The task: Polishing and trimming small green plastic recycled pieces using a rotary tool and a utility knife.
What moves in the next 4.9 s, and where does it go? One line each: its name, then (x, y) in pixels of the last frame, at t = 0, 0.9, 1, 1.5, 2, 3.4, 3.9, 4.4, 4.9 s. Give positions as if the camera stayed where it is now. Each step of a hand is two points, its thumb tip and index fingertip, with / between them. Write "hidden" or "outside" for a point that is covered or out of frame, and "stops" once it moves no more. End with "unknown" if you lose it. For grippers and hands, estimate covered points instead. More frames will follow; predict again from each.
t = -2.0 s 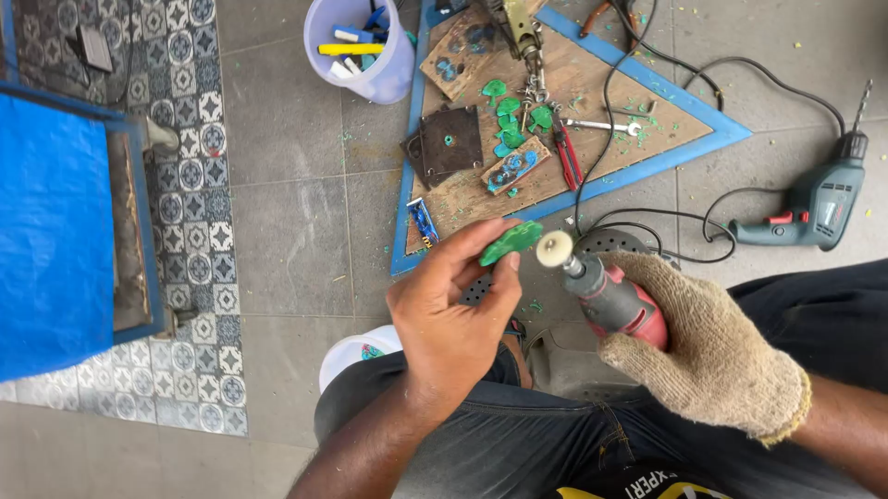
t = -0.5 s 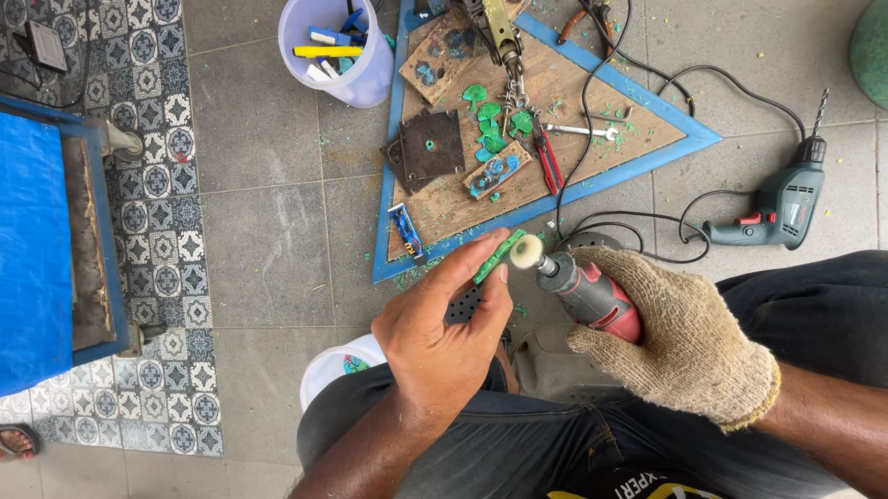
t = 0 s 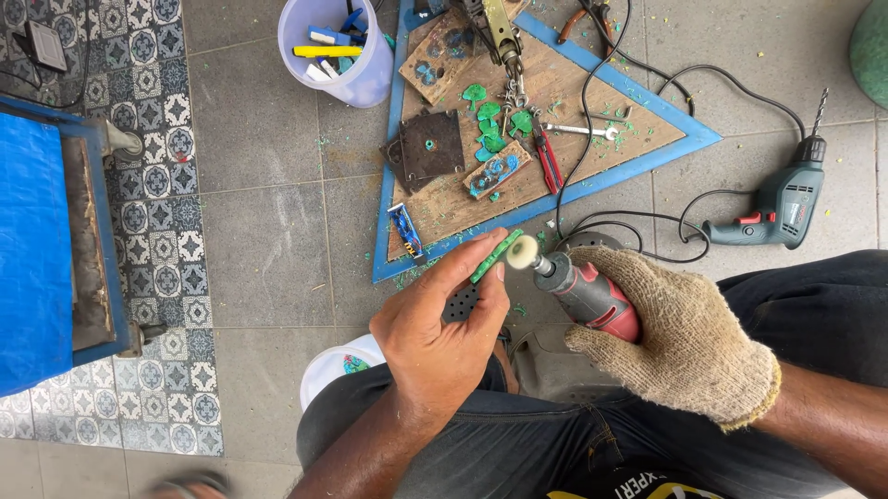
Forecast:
green leaf-shaped plastic piece: (495, 255) (471, 237) (476, 235) (495, 252) (500, 248) (480, 245) (485, 270) (487, 278) (483, 277)
red and grey rotary tool: (590, 295) (593, 292) (594, 292) (593, 292) (593, 290) (605, 279) (601, 299) stops
left hand: (501, 266)/(485, 232) (474, 245)/(459, 217) (480, 248)/(464, 213) (501, 267)/(492, 229) (503, 262)/(495, 225) (493, 253)/(482, 230) (479, 240)/(500, 223) (489, 240)/(509, 229) (487, 242)/(506, 229)
right hand: (570, 345)/(576, 246) (575, 342)/(580, 247) (569, 343)/(579, 248) (567, 342)/(582, 245) (573, 340)/(581, 243) (577, 326)/(599, 236) (577, 347)/(585, 245) (571, 355)/(573, 257) (579, 353)/(580, 261)

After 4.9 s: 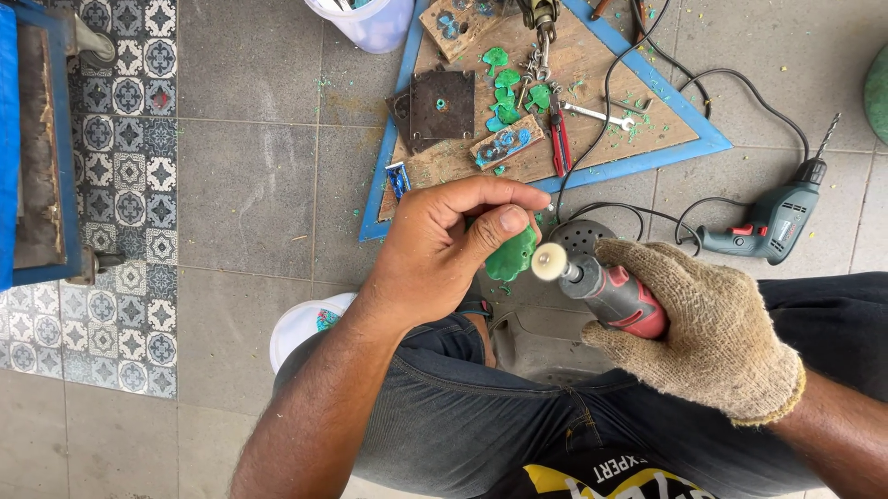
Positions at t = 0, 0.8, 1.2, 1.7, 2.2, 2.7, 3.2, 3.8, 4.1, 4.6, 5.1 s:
green leaf-shaped plastic piece: (511, 252) (511, 244) (512, 237) (511, 229) (509, 231) (509, 228) (510, 226) (506, 221) stops
red and grey rotary tool: (615, 295) (603, 301) (616, 287) (608, 291) (615, 276) (606, 289) (615, 280) (608, 280) (604, 283) (603, 287) (589, 297)
left hand: (523, 215)/(541, 205) (517, 210)/(532, 190) (517, 215)/(528, 191) (516, 207)/(520, 177) (521, 219)/(513, 186) (520, 214)/(509, 186) (521, 213)/(509, 184) (524, 217)/(513, 188) (522, 215)/(510, 186) (507, 200)/(492, 174) (502, 202)/(491, 173)
right hand: (587, 343)/(602, 250) (581, 352)/(586, 258) (588, 336)/(610, 242) (585, 334)/(606, 245) (589, 327)/(612, 234) (586, 334)/(606, 243) (589, 330)/(606, 241) (583, 334)/(600, 243) (579, 335)/(597, 242) (584, 329)/(604, 238) (572, 342)/(583, 251)

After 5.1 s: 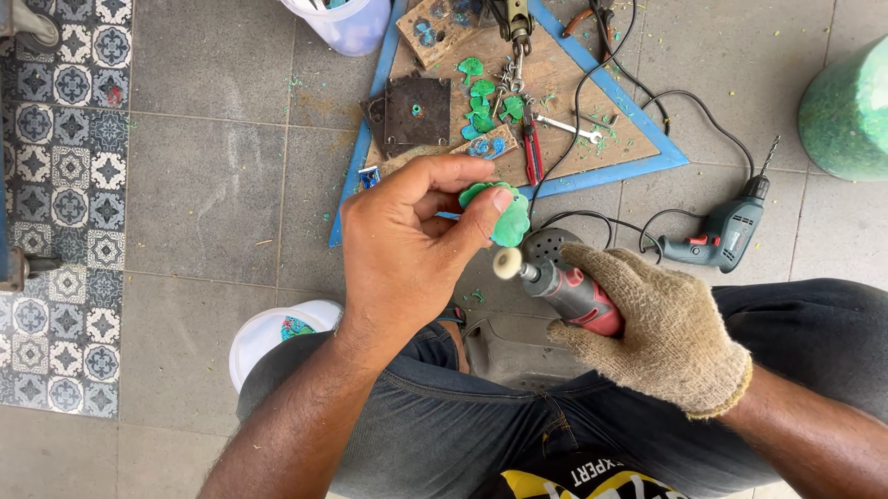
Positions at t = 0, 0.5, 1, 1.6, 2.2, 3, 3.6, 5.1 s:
green leaf-shaped plastic piece: (499, 213) (497, 225) (500, 232) (511, 219) (519, 225) (498, 225) (481, 221) (482, 223)
red and grey rotary tool: (573, 295) (585, 291) (597, 289) (602, 280) (599, 277) (606, 275) (594, 280) (569, 295)
left hand: (500, 199)/(489, 169) (484, 200)/(488, 176) (494, 216)/(497, 192) (510, 235)/(507, 187) (518, 239)/(526, 204) (496, 214)/(485, 184) (490, 225)/(482, 185) (489, 233)/(482, 203)
right hand: (556, 339)/(567, 251) (560, 338)/(579, 247) (571, 334)/(593, 241) (575, 326)/(599, 237) (572, 323)/(600, 234) (577, 322)/(603, 231) (568, 318)/(587, 236) (552, 341)/(565, 255)

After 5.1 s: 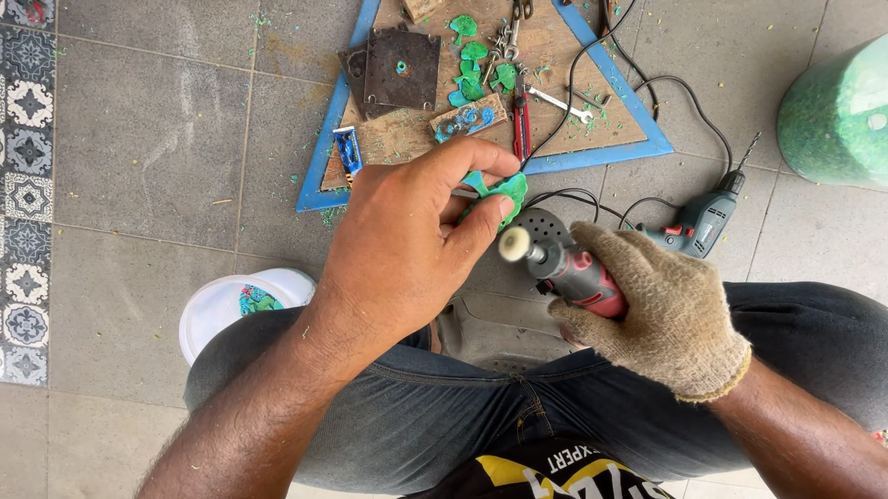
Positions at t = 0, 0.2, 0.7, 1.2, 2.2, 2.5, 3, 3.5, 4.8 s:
green leaf-shaped plastic piece: (504, 194) (505, 193) (498, 202) (501, 207) (501, 212) (503, 215) (496, 211) (507, 214) (512, 208)
red and grey rotary tool: (576, 276) (577, 268) (574, 277) (576, 277) (605, 246) (595, 259) (596, 265) (603, 260) (605, 253)
left hand: (511, 205)/(506, 171) (510, 206)/(507, 168) (498, 198)/(500, 158) (499, 203)/(488, 166) (514, 220)/(532, 174) (510, 221)/(539, 173) (503, 214)/(527, 159) (507, 212)/(524, 150) (511, 210)/(516, 162)
right hand: (555, 322)/(575, 234) (558, 306)/(586, 217) (554, 312)/(582, 221) (558, 314)/(579, 232) (580, 292)/(615, 202) (569, 298)/(603, 210) (570, 303)/(602, 217) (574, 298)/(610, 210) (571, 299)/(611, 203)

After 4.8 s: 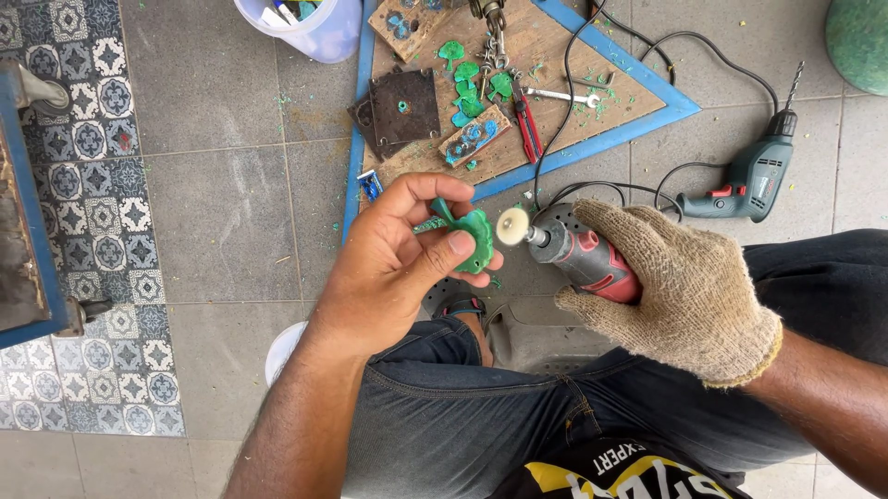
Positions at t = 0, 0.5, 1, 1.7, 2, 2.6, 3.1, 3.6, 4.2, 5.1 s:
green leaf-shaped plastic piece: (470, 237) (471, 236) (468, 229) (461, 213) (462, 217) (459, 217) (456, 213) (458, 211) (464, 210) (464, 204)
red and grey rotary tool: (586, 258) (583, 264) (584, 264) (582, 254) (571, 253) (575, 265) (568, 269) (562, 270) (562, 268) (556, 262)
left hand: (467, 241)/(469, 194) (466, 239)/(468, 192) (464, 231)/(463, 189) (457, 216)/(448, 186) (464, 219)/(453, 190) (454, 216)/(446, 189) (447, 210)/(441, 181) (448, 210)/(441, 178) (452, 209)/(451, 177) (451, 204)/(447, 170)
right hand: (561, 308)/(581, 208) (559, 309)/(581, 213) (556, 310)/(580, 217) (563, 297)/(579, 204) (556, 293)/(574, 202) (562, 306)/(570, 219) (556, 313)/(563, 226) (544, 318)/(552, 227) (549, 311)/(556, 220) (542, 303)/(553, 214)

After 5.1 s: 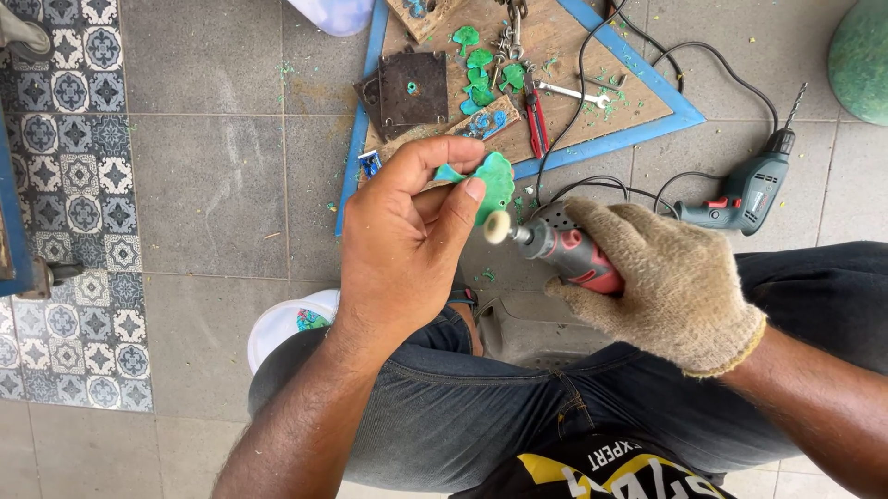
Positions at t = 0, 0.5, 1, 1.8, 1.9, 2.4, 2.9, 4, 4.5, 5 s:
red and grey rotary tool: (573, 254) (559, 264) (578, 255) (586, 252) (592, 248) (587, 253) (605, 235) (601, 234) stops
left hand: (477, 184)/(476, 148) (469, 180)/(465, 144) (460, 183)/(482, 140) (465, 185)/(497, 151) (467, 187)/(500, 157) (464, 180)/(490, 156) (479, 189)/(476, 153) (496, 205)/(480, 174) (489, 199)/(473, 168) (485, 196)/(473, 162)
right hand: (554, 295)/(574, 204) (541, 299)/(560, 206) (553, 299)/(576, 205) (560, 297)/(579, 203) (562, 290)/(587, 193) (561, 296)/(584, 198) (574, 283)/(608, 184) (567, 282)/(599, 184) (568, 276)/(599, 180) (566, 280)/(596, 188)

